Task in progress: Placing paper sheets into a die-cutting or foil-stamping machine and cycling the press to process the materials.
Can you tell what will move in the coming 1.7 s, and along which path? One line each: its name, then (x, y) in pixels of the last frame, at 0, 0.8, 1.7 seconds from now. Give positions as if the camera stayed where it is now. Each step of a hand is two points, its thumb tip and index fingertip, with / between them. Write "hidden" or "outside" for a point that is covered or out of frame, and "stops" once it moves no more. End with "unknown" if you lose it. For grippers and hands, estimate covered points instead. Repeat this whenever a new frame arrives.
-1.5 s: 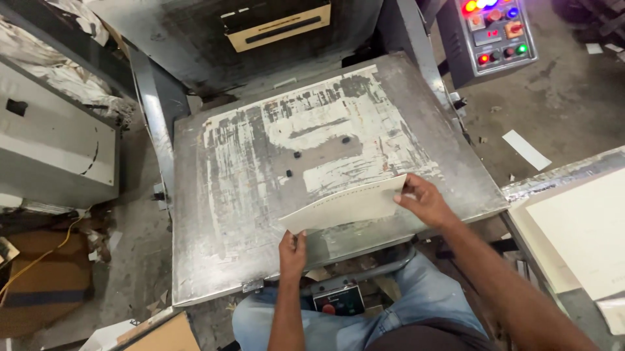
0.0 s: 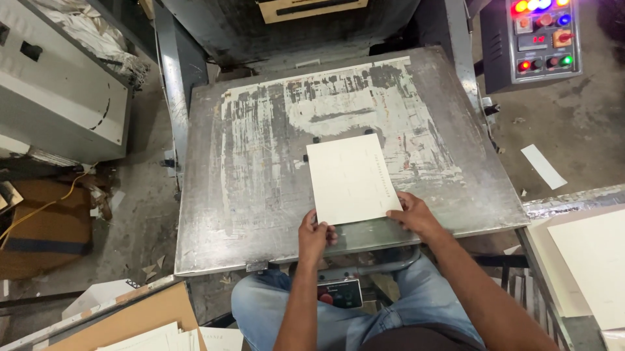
left hand: (325, 222)/(320, 209) (331, 247)/(329, 244) (357, 308)/(347, 297)

